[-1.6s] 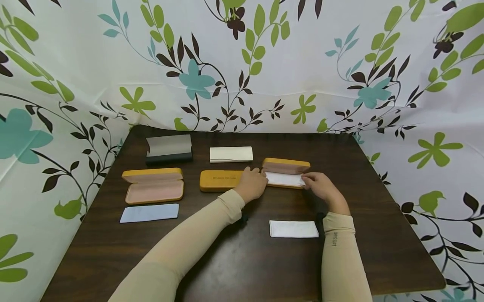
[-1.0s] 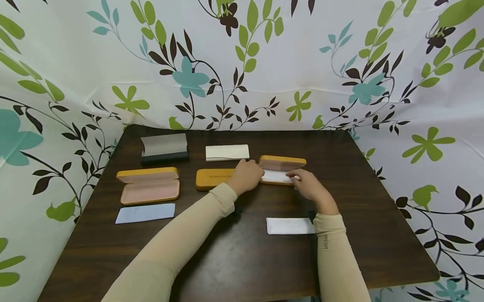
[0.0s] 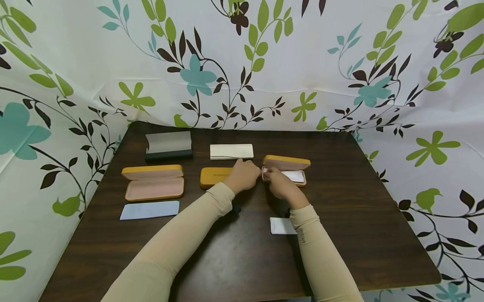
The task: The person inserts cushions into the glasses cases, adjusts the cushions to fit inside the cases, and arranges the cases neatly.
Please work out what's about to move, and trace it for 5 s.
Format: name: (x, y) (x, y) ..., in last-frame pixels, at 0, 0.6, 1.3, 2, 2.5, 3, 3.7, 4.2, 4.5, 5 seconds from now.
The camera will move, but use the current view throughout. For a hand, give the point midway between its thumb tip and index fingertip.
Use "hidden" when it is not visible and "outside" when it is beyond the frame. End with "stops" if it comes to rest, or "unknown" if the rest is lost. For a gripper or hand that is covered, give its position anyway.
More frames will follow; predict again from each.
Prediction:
white cushion cloth: (288, 175) (278, 175) (282, 174) (286, 179) (286, 179) (286, 179) hidden hidden hidden hidden
white cushion cloth: (286, 226) (286, 226) (286, 226) (286, 226) (286, 226) (286, 226) (286, 226) (295, 225) (296, 224) (293, 220)
left hand: (254, 178) (263, 174) (271, 176) (271, 158) (270, 164) (268, 179) (263, 189) (275, 222) (276, 227) (275, 221)
right hand: (266, 179) (283, 174) (292, 178) (308, 158) (303, 168) (303, 182) (302, 186) unknown

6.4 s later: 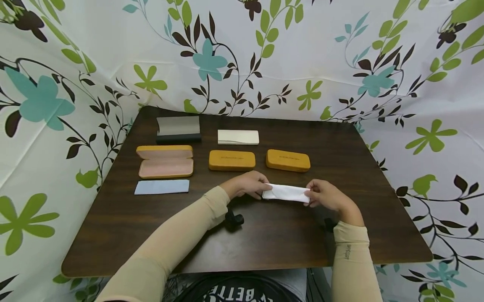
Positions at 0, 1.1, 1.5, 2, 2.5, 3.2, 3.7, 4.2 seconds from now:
white cushion cloth: (286, 193) (251, 182) (241, 178) (226, 175) (209, 172) (178, 171) (163, 169) (163, 169)
left hand: (271, 192) (234, 180) (222, 175) (206, 172) (188, 168) (154, 168) (138, 167) (136, 165)
right hand: (305, 195) (268, 180) (256, 176) (242, 173) (225, 169) (194, 168) (182, 165) (182, 165)

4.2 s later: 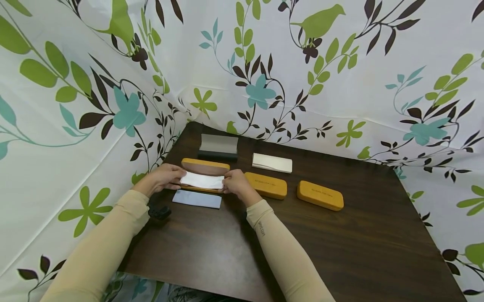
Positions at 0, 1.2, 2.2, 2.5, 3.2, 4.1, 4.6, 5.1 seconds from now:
left hand: (181, 173) (181, 171) (186, 176) (180, 164) (188, 163) (184, 180) (183, 184) (173, 195)
right hand: (220, 179) (217, 181) (214, 192) (218, 180) (221, 169) (218, 184) (220, 190) (217, 206)

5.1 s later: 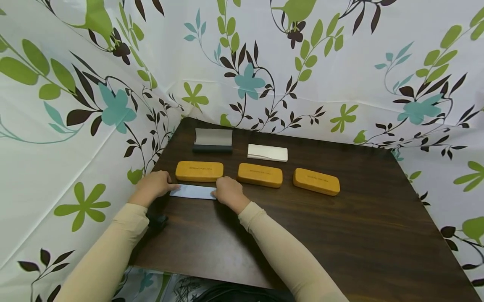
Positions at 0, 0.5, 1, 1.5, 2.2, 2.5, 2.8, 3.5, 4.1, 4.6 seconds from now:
light blue cushion cloth: (194, 192) (193, 192) (192, 191) (190, 188) (196, 175) (202, 166) (208, 158) (214, 142) stops
left hand: (169, 189) (171, 192) (172, 190) (167, 186) (177, 169) (182, 157) (186, 150) (194, 136) stops
right hand: (212, 198) (211, 197) (207, 192) (204, 187) (211, 173) (216, 163) (223, 154) (229, 136) stops

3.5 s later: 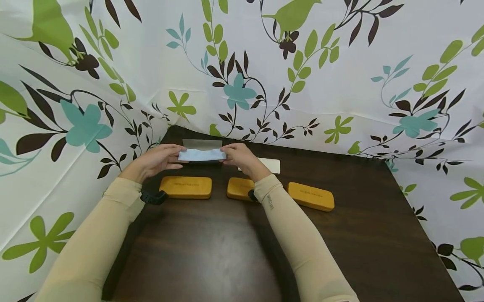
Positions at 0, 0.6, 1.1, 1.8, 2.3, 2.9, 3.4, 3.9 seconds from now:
left hand: (179, 149) (181, 144) (181, 145) (180, 144) (186, 155) (186, 140) (185, 145) (185, 166)
right hand: (217, 149) (215, 146) (214, 146) (210, 148) (206, 150) (214, 139) (213, 145) (209, 168)

